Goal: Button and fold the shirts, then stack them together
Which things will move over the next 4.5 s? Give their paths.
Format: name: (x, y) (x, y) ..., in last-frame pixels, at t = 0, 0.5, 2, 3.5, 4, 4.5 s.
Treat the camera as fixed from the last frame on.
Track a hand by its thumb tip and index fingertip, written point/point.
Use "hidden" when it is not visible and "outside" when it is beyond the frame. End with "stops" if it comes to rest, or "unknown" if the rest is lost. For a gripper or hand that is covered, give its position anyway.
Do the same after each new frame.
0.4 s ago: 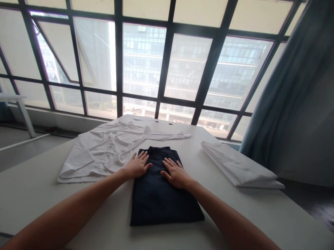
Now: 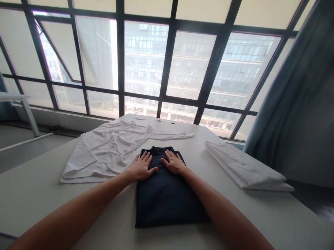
folded navy shirt: (166, 187) (166, 187) (233, 148) (237, 166) (243, 165) (248, 164)
left hand: (158, 168)/(153, 156) (151, 161)/(147, 153) (148, 162)/(145, 155) stops
right hand: (161, 158)/(165, 151) (175, 159)/(183, 156) (232, 120)/(238, 122) (222, 147)/(225, 149) unknown

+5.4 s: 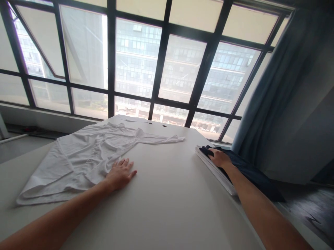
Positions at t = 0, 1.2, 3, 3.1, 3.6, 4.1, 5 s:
folded navy shirt: (243, 172) (248, 182) stops
white button-up shirt: (86, 157) (87, 156) (155, 181) (166, 181) (156, 195) (162, 207) (161, 217)
left hand: (135, 171)/(133, 163) (117, 167)/(112, 165) (123, 173)/(127, 157) (123, 175)/(126, 160) (117, 161)/(119, 154) (113, 212)/(112, 203) (157, 191)/(151, 195)
right hand: (209, 154)/(208, 150) (177, 177)/(176, 171) (223, 133)/(233, 128) (220, 136)/(234, 132) (174, 201)/(172, 178) (184, 213)/(178, 183) (160, 195)/(168, 201)

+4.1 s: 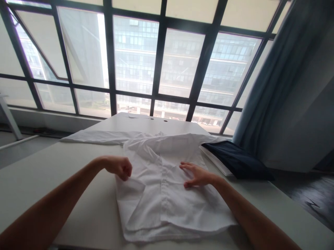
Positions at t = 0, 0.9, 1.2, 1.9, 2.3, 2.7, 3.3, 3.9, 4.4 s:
white button-up shirt: (164, 181) (164, 188) (164, 188) (164, 191) stops
left hand: (126, 184)/(125, 180) (160, 172)/(155, 175) (160, 173)/(157, 177) (168, 172)/(160, 177) (168, 171)/(161, 177) (168, 168)/(161, 178) (169, 168)/(160, 176) (171, 170)/(161, 179) (170, 173)/(163, 179)
right hand: (184, 188)/(178, 167) (163, 175)/(170, 179) (166, 178)/(171, 179) (164, 174)/(164, 178) (165, 174)/(164, 177) (161, 175)/(165, 176) (161, 173)/(163, 174) (164, 175)/(162, 177) (164, 175)/(164, 176)

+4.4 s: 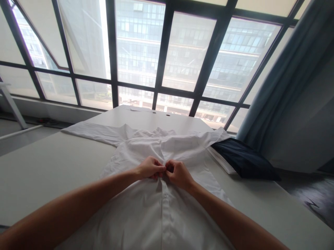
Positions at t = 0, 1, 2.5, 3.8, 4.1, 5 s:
left hand: (171, 169)/(163, 174) (169, 164)/(161, 171) (162, 166)/(158, 171) (160, 168)/(161, 164) (156, 179)/(159, 169) (160, 155)/(154, 154)
right hand: (165, 170)/(164, 171) (164, 168)/(163, 171) (161, 167)/(162, 170) (163, 166)/(167, 171) (165, 177)/(170, 174) (161, 162)/(166, 163)

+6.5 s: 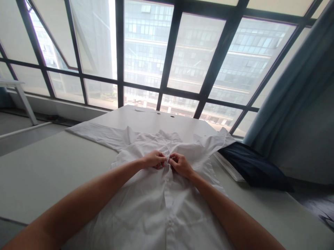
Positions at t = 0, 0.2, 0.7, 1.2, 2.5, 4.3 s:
white button-up shirt: (167, 189) (168, 189) (167, 189) (167, 188) (155, 175) (157, 168)
left hand: (170, 160)/(164, 164) (170, 160)/(165, 164) (169, 159)/(164, 165) (166, 159)/(166, 162) (148, 147)/(147, 140) (99, 109)/(101, 109)
right hand: (168, 160)/(168, 161) (167, 161)/(167, 162) (166, 162)/(164, 161) (168, 159)/(169, 162) (172, 151)/(175, 146) (174, 145)/(179, 143)

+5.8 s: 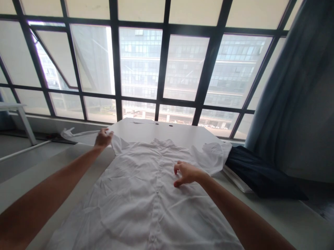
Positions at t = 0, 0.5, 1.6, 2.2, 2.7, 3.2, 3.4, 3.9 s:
white button-up shirt: (157, 191) (158, 194) (163, 183) (163, 185) stops
left hand: (124, 137)/(122, 133) (152, 169)/(153, 160) (157, 151)/(158, 151) (152, 148)/(149, 155) (151, 150)/(152, 152) (153, 145)/(152, 144) (153, 145)/(153, 144) (159, 152)/(157, 150)
right hand: (175, 187)/(174, 175) (177, 193)/(174, 172) (168, 152)/(162, 145) (171, 153)/(170, 153) (175, 155)/(173, 148) (169, 152)/(172, 151) (175, 147)/(175, 151) (178, 145)/(177, 150)

